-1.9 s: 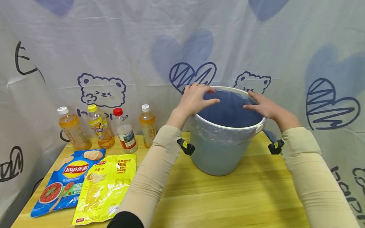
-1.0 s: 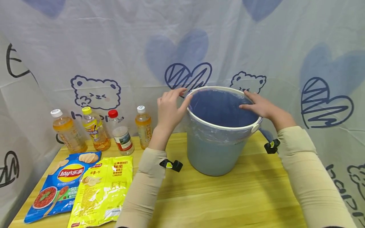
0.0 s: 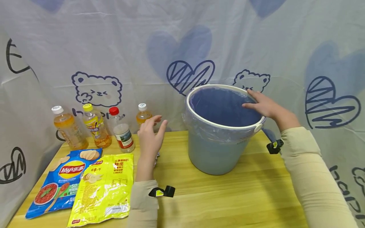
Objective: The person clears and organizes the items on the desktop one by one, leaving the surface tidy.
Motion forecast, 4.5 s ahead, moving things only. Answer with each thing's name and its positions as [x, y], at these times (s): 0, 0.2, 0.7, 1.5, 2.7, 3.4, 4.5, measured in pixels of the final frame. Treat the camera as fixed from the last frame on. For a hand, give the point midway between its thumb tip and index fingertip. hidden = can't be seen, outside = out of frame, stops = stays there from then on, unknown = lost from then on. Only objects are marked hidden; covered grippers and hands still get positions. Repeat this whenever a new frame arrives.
crumpled white paper ball: hidden [152, 164] [152, 164] [152, 164] [149, 162] [149, 162] [152, 153]
left hand: [164, 118] [159, 124] [153, 139] [150, 152] [153, 158] [153, 158] [156, 149]

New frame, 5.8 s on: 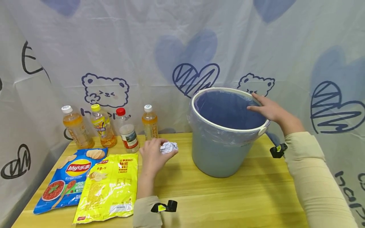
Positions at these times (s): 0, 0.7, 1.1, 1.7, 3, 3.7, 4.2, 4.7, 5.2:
crumpled white paper ball: [168, 148] [171, 134] [173, 125] [179, 110] [206, 100] [215, 99] hidden hidden hidden
left hand: [172, 144] [174, 132] [176, 124] [182, 110] [207, 101] [216, 100] [216, 104] [216, 101] [206, 99]

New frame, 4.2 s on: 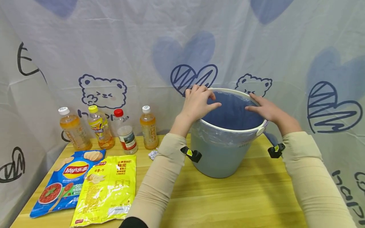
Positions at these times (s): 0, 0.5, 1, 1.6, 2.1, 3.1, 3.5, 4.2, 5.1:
left hand: [214, 104] [214, 101] [205, 99] [187, 110] [174, 122] [158, 139] [156, 143] [159, 150] [160, 153]

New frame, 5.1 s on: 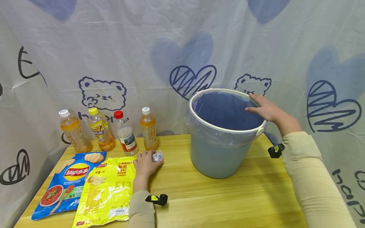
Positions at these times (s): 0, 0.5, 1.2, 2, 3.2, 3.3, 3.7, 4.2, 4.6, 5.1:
crumpled white paper ball: [157, 157] [156, 157] [155, 149] [160, 140] [174, 131] [175, 130] [174, 121] [177, 113] [182, 105] [191, 98]
left hand: [160, 154] [158, 155] [157, 147] [162, 139] [175, 130] [175, 129] [175, 121] [178, 113] [182, 106] [190, 100]

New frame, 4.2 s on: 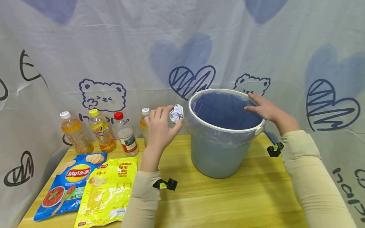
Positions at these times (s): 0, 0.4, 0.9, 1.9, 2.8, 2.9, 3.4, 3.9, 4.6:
crumpled white paper ball: [176, 113] [181, 106] [189, 99] [203, 97] [204, 100] [204, 100] [201, 103] [202, 104] hidden
left hand: [177, 113] [181, 107] [189, 100] [203, 98] [205, 100] stops

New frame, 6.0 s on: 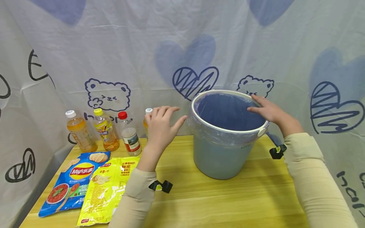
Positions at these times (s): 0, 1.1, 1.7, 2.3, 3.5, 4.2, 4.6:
left hand: [182, 114] [147, 131] [136, 137] [122, 143] [104, 156] [111, 160] [111, 160]

